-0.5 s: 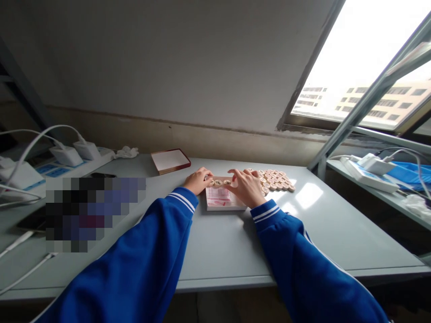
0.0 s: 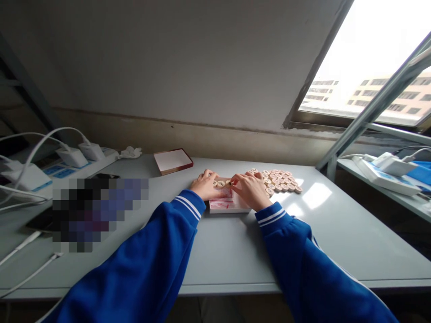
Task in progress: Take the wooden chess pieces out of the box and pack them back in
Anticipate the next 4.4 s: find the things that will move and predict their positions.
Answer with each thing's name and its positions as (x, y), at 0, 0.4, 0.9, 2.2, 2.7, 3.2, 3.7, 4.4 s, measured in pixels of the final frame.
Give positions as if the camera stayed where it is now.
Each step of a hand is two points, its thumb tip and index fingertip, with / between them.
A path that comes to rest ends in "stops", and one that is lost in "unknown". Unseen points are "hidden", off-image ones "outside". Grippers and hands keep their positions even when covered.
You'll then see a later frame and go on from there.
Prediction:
round wooden chess piece: hidden hidden hidden (264, 197) (264, 197) (264, 197) (265, 195) (236, 184)
left hand: (227, 193)/(219, 178) (229, 190)/(221, 179) (229, 192)/(220, 177) (214, 176)/(214, 176) (214, 172)/(216, 178) (216, 170)/(217, 176) (217, 182)/(217, 178) (223, 186)/(218, 179)

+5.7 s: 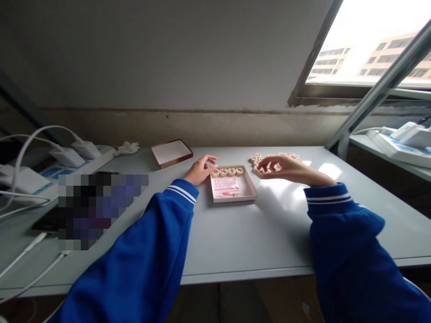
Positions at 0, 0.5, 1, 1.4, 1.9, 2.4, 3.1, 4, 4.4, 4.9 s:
round wooden chess piece: hidden hidden (267, 173) (264, 175) (238, 175) (230, 181) (229, 181) hidden hidden (230, 181)
round wooden chess piece: hidden hidden hidden hidden hidden hidden (260, 169) (240, 178) (237, 180) (237, 180)
left hand: (216, 167)/(217, 161) (224, 174)/(223, 163) (226, 181)/(225, 167) (226, 179)/(224, 165) (223, 174)/(225, 167) (227, 174)/(224, 167) (229, 179)/(222, 169) (230, 178)/(221, 163) (229, 178)/(222, 165) (223, 176)/(223, 168)

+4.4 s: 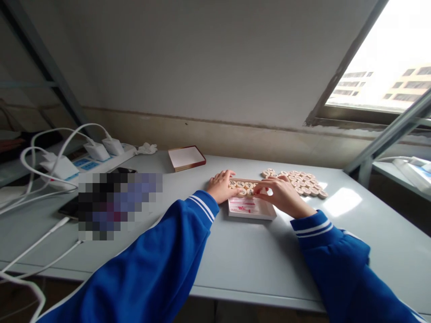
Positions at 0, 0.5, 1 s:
right hand: (254, 191)/(256, 194) (272, 182)/(269, 178) (268, 185)/(269, 182)

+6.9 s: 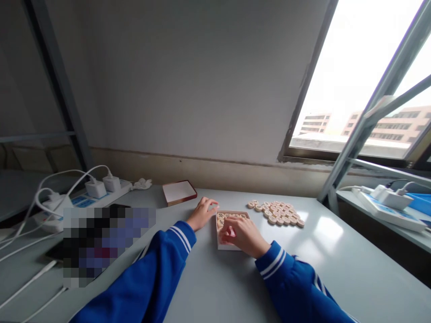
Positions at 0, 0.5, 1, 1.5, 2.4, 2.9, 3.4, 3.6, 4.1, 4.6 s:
round wooden chess piece: hidden hidden hidden (260, 212) (238, 223) (230, 231) stops
round wooden chess piece: hidden hidden hidden hidden hidden hidden (255, 211) (254, 210) (245, 224) (240, 231)
left hand: (218, 205)/(218, 203) (227, 230)/(225, 208) (229, 227)/(223, 207) (227, 232)/(223, 206) (227, 229)/(222, 207) (226, 227)/(223, 207) (231, 229)/(221, 206) (229, 230)/(221, 205) (221, 216)/(218, 204) (217, 214)/(214, 223)
right hand: (224, 233)/(224, 233) (250, 229)/(249, 223) (249, 221)/(249, 222) (259, 211)/(258, 208) (237, 227)/(236, 223) (232, 233)/(234, 230) (252, 209)/(250, 201) (254, 210)/(251, 207) (246, 227)/(246, 221) (242, 236)/(242, 232)

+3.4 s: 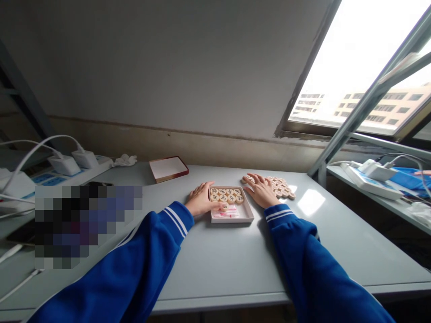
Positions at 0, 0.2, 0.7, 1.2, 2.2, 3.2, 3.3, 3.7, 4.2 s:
round wooden chess piece: (248, 187) (247, 186) (238, 199) (233, 206) stops
round wooden chess piece: hidden hidden hidden hidden (248, 186) (241, 206) stops
left hand: (223, 205)/(213, 182) (222, 206)/(214, 182) (213, 193)/(210, 181) (209, 191)/(207, 199) (209, 190)/(208, 199) (210, 190)/(207, 199) (210, 190)/(207, 199) (210, 189)/(207, 197) (211, 190)/(205, 205)
right hand: (245, 185)/(243, 177) (247, 186)/(244, 183) (240, 202)/(240, 196) (235, 210)/(236, 207) (247, 185)/(246, 185) (243, 207)/(240, 202) (243, 207)/(242, 204) (259, 182)/(256, 183) (261, 188)/(261, 187)

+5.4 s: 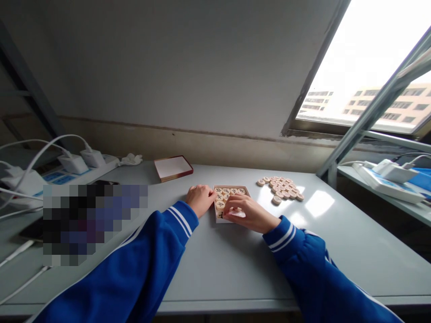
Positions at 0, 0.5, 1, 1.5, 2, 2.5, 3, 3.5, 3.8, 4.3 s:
round wooden chess piece: (276, 200) (274, 200) (231, 213) (230, 214) (230, 214) (229, 216) (230, 216) stops
round wooden chess piece: (261, 182) (261, 182) (261, 182) (261, 182) (262, 185) (244, 208) (241, 211) stops
left hand: (216, 190)/(212, 201) (229, 203)/(208, 212) (228, 212)/(209, 214) (231, 206)/(209, 213) (236, 212)/(212, 208) (237, 213)/(213, 208) (237, 211)/(210, 210) (235, 209)/(211, 208) (233, 208)/(210, 209) (229, 197)/(211, 211)
right hand: (224, 215)/(226, 217) (273, 200)/(273, 200) (232, 221)/(228, 214) (234, 211)/(240, 220) (262, 186)/(259, 183) (245, 213)/(238, 205) (242, 215)/(237, 208) (243, 207)/(245, 207) (242, 206)/(248, 213) (268, 181)/(262, 182)

